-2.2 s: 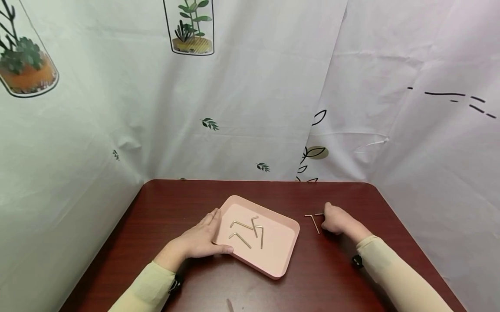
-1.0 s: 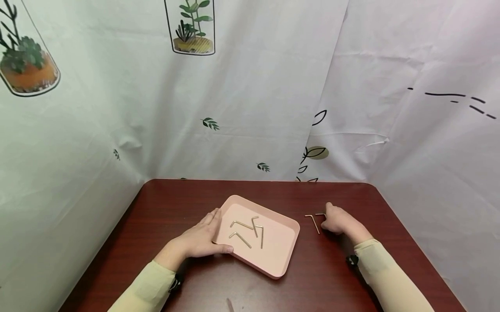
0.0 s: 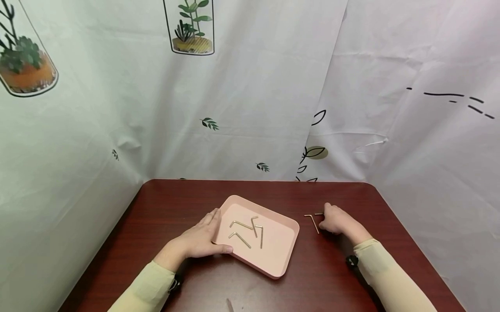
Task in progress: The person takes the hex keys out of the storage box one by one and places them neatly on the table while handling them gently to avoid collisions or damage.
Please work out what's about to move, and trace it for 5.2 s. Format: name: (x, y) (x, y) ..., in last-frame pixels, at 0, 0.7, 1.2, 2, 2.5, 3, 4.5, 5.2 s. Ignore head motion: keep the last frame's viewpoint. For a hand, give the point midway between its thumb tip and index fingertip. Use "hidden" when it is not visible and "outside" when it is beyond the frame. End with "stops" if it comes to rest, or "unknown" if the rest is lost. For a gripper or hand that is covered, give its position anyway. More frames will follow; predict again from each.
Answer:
right hand: (325, 222) (319, 218) (309, 212) (294, 210) (285, 212) (277, 215) (257, 233) (257, 235)

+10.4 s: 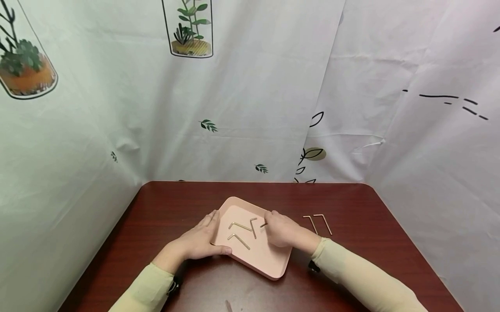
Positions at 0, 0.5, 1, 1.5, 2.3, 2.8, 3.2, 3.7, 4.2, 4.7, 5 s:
L-shaped metal hex key: (266, 224) (267, 223) (270, 222) (276, 219) (286, 218) (294, 218) (301, 218) (308, 217) (313, 215) (320, 213) (323, 213)
right hand: (264, 231) (267, 230) (270, 228) (276, 226) (287, 227) (292, 225) (302, 226) (309, 225) (314, 223) (320, 221) (322, 220)

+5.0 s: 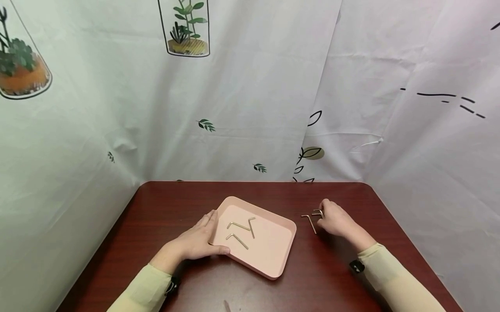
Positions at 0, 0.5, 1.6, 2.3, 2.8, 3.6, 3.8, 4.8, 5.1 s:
L-shaped metal hex key: (321, 212) (323, 212) (332, 213) (332, 214) (332, 213) (332, 213) (333, 219) stops
right hand: (321, 219) (325, 218) (333, 218) (335, 219) (334, 219) (334, 219) (334, 218) (323, 210) (312, 207)

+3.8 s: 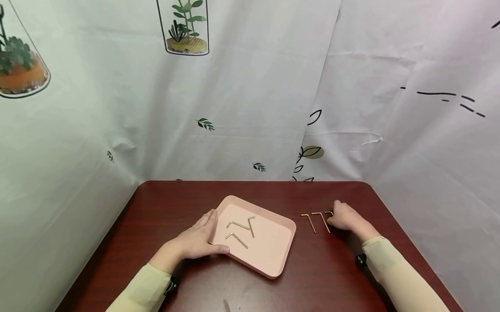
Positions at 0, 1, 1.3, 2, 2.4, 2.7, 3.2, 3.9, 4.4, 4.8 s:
right hand: (334, 217) (323, 209) (311, 207) (291, 208) (284, 210) (278, 213) (271, 216) (261, 219) (255, 220) (252, 221)

